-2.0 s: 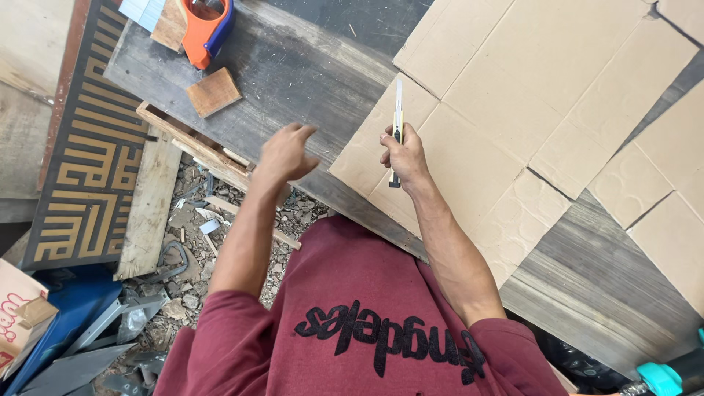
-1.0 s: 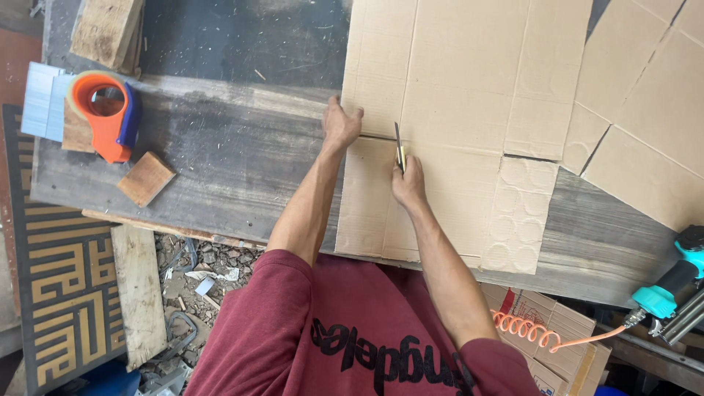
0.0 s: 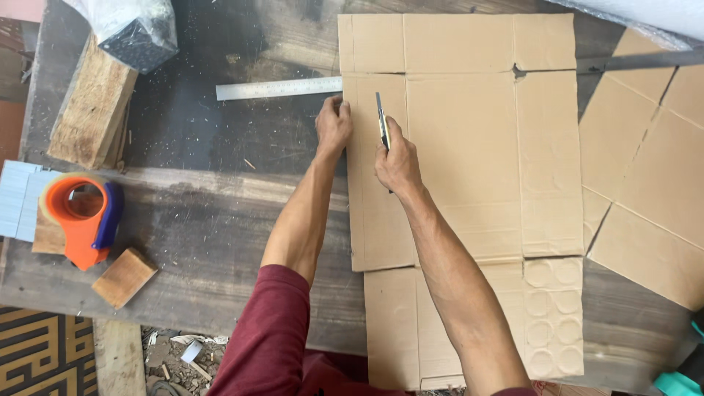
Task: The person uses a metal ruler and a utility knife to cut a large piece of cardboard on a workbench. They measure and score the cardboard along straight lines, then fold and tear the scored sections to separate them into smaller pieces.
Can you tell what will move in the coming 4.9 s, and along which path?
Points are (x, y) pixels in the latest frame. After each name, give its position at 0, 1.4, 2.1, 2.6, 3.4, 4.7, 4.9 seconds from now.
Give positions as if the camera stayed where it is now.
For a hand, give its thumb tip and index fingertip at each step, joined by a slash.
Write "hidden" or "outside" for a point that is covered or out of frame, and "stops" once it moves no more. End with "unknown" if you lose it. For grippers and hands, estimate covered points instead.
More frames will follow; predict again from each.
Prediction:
yellow and black utility knife: (384, 132) (364, 97) (361, 104) (362, 116) (361, 152) (360, 189) (358, 205)
left hand: (344, 101)/(339, 98) (348, 73)/(350, 88) (345, 74)/(349, 88) (340, 72)/(347, 91) (341, 72)/(343, 91) (340, 126)/(343, 140) (337, 124)/(338, 143)
right hand: (384, 146)/(386, 120) (369, 112)/(364, 90) (367, 120)/(361, 99) (365, 128)/(361, 109) (367, 174)/(362, 150) (365, 205)/(360, 183) (363, 223)/(358, 198)

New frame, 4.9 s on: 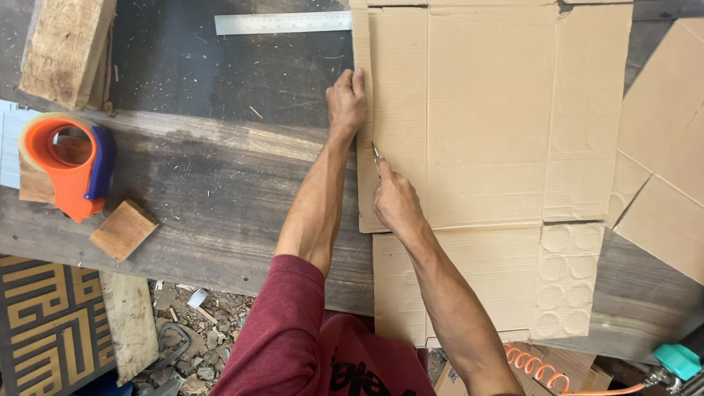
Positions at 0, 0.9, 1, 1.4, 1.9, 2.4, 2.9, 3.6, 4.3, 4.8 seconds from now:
yellow and black utility knife: (378, 165) (379, 184) (377, 183) (376, 179) (375, 185) (370, 210) (370, 227) (367, 240) (372, 248) (411, 266)
long narrow cardboard strip: (364, 121) (365, 112) (364, 112) (364, 109) (362, 113) (362, 118) (362, 120) (358, 117) (353, 113) (364, 112)
left hand: (358, 68)/(358, 91) (369, 138)/(364, 148) (369, 156)/(362, 164) (362, 149)/(359, 164) (361, 150)/(359, 166) (360, 149)/(358, 165) (361, 149)/(359, 162) (358, 148)/(356, 163) (354, 141)/(351, 156) (376, 157)/(370, 161)
right hand: (383, 185)/(379, 157) (383, 205)/(380, 180) (382, 204)/(379, 179) (379, 200)/(377, 174) (377, 217)/(375, 190) (372, 241)/(371, 214) (370, 259)/(371, 230) (368, 274)/(368, 246) (378, 282)/(374, 254) (405, 290)/(408, 261)

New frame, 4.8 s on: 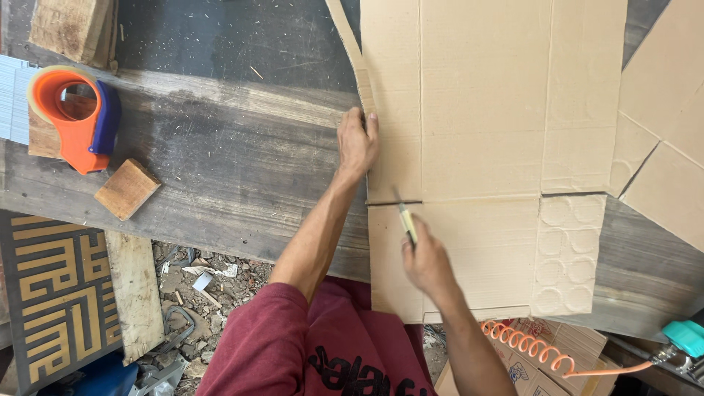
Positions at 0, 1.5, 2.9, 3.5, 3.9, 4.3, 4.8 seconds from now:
yellow and black utility knife: (408, 224) (422, 111) outside outside outside outside outside
long narrow cardboard strip: (362, 77) (297, 266) hidden hidden hidden hidden hidden
left hand: (373, 117)/(367, 123) (362, 202)/(367, 197) outside outside stops
right hand: (401, 247)/(405, 221) (420, 127)/(423, 121) outside outside outside outside (398, 2)/outside

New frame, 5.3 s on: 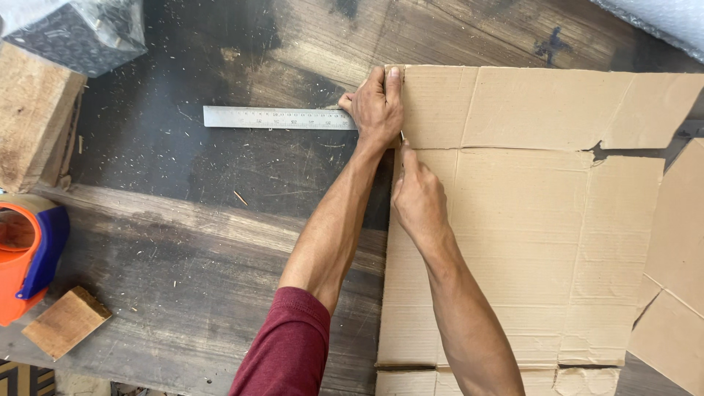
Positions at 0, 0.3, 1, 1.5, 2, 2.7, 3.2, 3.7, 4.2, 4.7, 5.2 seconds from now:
yellow and black utility knife: (404, 141) (401, 164) (401, 176) (365, 250) (349, 369) (490, 369) (492, 374) outside (548, 370) outside (481, 389)
large flattened cardboard box: (514, 271) (514, 271) (514, 271) (514, 271) (514, 271) (512, 272) (527, 296) (511, 269) (469, 278) (462, 307) (468, 288)
short cardboard offcut: hidden (393, 107) (367, 131) (247, 307) hidden hidden hidden hidden hidden hidden hidden
left hand: (394, 70)/(391, 92) (394, 70)/(390, 91) (374, 92)/(368, 108) (249, 296)/(230, 274) outside (397, 383)/(372, 364) outside/(397, 390) (412, 387)/(373, 365) outside/(334, 372) (450, 336)/(442, 345) outside/(406, 369)
right hand: (407, 179)/(404, 142) (402, 199)/(402, 166) (402, 208)/(400, 179) (367, 260)/(363, 255) (349, 393)/(347, 353) (486, 384)/(491, 363) (479, 388)/(488, 368) outside/(560, 387) (530, 370)/(531, 365) outside (471, 388)/(471, 379)

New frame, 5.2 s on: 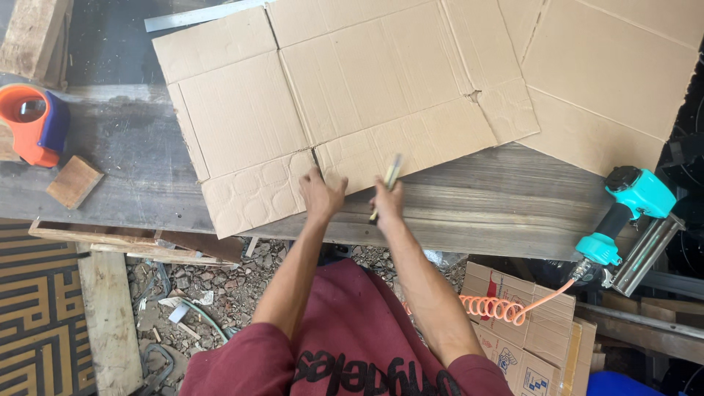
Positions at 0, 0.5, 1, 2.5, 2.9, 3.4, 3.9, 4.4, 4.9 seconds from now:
yellow and black utility knife: (388, 183) (387, 183) (371, 190) (353, 171) (352, 162) (352, 169) (352, 181) (355, 196) (360, 200)
large flattened cardboard box: (347, 93) (348, 82) (340, 79) (325, 83) stops
left hand: (348, 183)/(321, 171) (332, 178)/(309, 160) (344, 175)/(334, 179) (332, 175)/(327, 173) (332, 175)/(327, 174) (335, 173)/(327, 174) (334, 170)/(323, 172) (332, 168)/(322, 172) (321, 165)/(311, 170)
right hand: (376, 179)/(382, 182) (376, 176)/(382, 180) (366, 192)/(367, 192) (351, 179)/(359, 184) (350, 171)/(359, 178) (349, 182)/(360, 188) (352, 193)/(360, 199) (356, 209)/(361, 212) (361, 217)/(366, 220)

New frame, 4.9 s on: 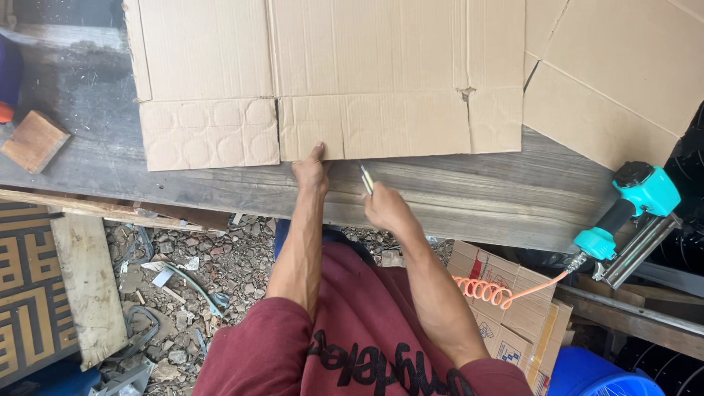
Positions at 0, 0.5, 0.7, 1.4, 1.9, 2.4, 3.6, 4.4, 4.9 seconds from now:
yellow and black utility knife: (367, 184) (385, 142) (383, 144) (383, 138) (384, 152) (385, 171) (389, 41) outside (414, 12)
large flattened cardboard box: (330, 46) (330, 46) (330, 46) (330, 46) (330, 46) (330, 46) (330, 46) (318, 29) (319, 49)
left hand: (324, 140)/(312, 144) (356, 144)/(344, 151) (357, 147)/(348, 148) (360, 149)/(352, 149) (358, 146)/(349, 149) (357, 146)/(347, 149) (344, 20)/(335, 22) outside outside
right hand: (368, 202)/(372, 204) (380, 158)/(389, 160) (383, 157)/(389, 160) (382, 157)/(389, 158) (385, 175)/(391, 173) (388, 190)/(390, 189) (386, 53)/(389, 55) outside (407, 22)/(410, 28)

